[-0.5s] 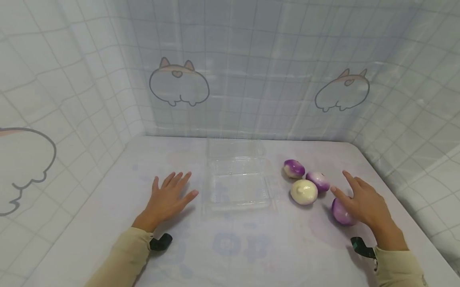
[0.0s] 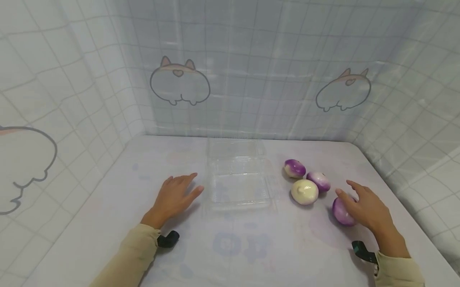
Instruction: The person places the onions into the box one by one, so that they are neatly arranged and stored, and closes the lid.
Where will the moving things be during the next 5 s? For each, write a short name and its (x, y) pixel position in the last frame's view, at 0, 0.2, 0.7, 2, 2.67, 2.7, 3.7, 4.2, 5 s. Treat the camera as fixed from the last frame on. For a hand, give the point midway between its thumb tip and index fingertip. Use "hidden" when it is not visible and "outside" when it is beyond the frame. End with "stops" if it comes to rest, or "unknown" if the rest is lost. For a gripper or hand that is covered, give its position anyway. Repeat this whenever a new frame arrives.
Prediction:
dark purple onion: (345, 211) (345, 211) (345, 211) (346, 210) (344, 204) (344, 204) (342, 201) (343, 193) (333, 177)
left hand: (192, 182) (195, 180) (202, 179) (205, 185) stops
right hand: (339, 188) (338, 190) (338, 193) (337, 198) (342, 190) (343, 190) (344, 188) (349, 181) (339, 165)

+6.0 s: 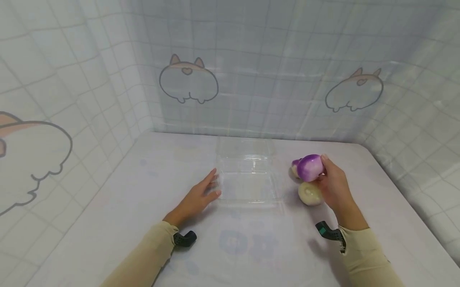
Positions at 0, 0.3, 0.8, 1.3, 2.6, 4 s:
dark purple onion: (310, 168) (306, 167) (295, 164) (289, 162) (276, 165) (262, 163)
right hand: (315, 156) (309, 155) (297, 157) (291, 156) (276, 155) (261, 155)

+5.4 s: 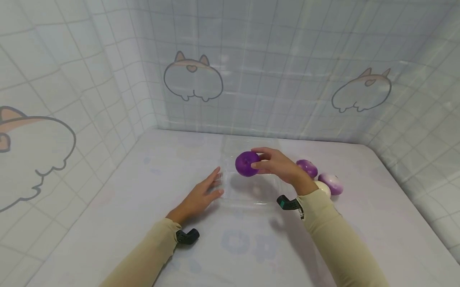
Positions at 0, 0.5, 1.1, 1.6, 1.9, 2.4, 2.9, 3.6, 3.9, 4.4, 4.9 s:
dark purple onion: (247, 164) (244, 165) (239, 168) (235, 168) (235, 170) stops
right hand: (246, 159) (242, 160) (236, 163) (231, 164) (231, 165) (231, 166) (232, 168) (234, 169) (234, 169) (236, 168) (239, 166)

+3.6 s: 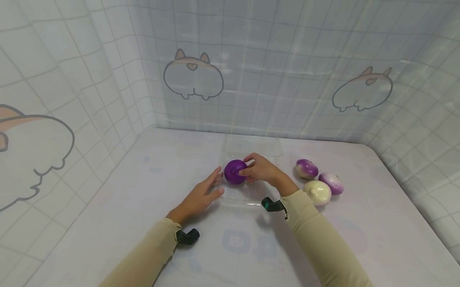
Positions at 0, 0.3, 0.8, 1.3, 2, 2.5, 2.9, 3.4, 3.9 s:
right hand: (234, 168) (235, 168) (236, 167) (239, 166) (256, 163) (280, 161) (305, 159) (323, 160) (341, 163)

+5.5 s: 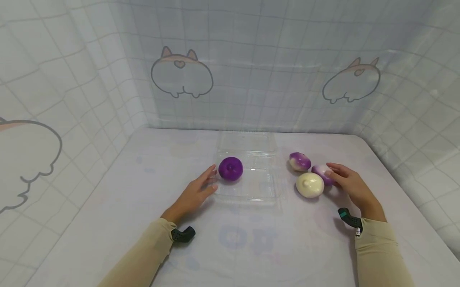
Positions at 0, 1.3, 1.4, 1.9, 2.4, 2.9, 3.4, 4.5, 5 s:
light purple onion: (323, 175) (335, 166) (336, 166) (339, 163) (338, 159) (334, 158) (324, 156) (294, 157) (282, 160)
right hand: (323, 169) (340, 156) (340, 156) (343, 155) (343, 151) (341, 149) (326, 149) (295, 151) (282, 154)

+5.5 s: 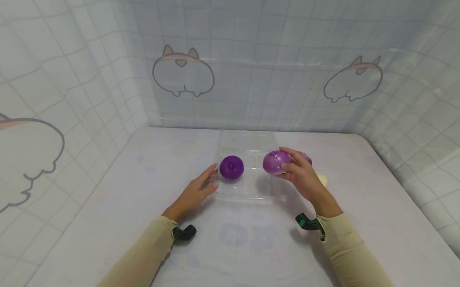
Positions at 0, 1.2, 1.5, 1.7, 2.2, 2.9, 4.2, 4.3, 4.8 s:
light purple onion: (277, 163) (254, 169) (252, 170) (250, 172) (246, 174) (243, 178) (232, 182) stops
right hand: (275, 157) (250, 162) (247, 164) (246, 165) (240, 169) (235, 175) (225, 177) stops

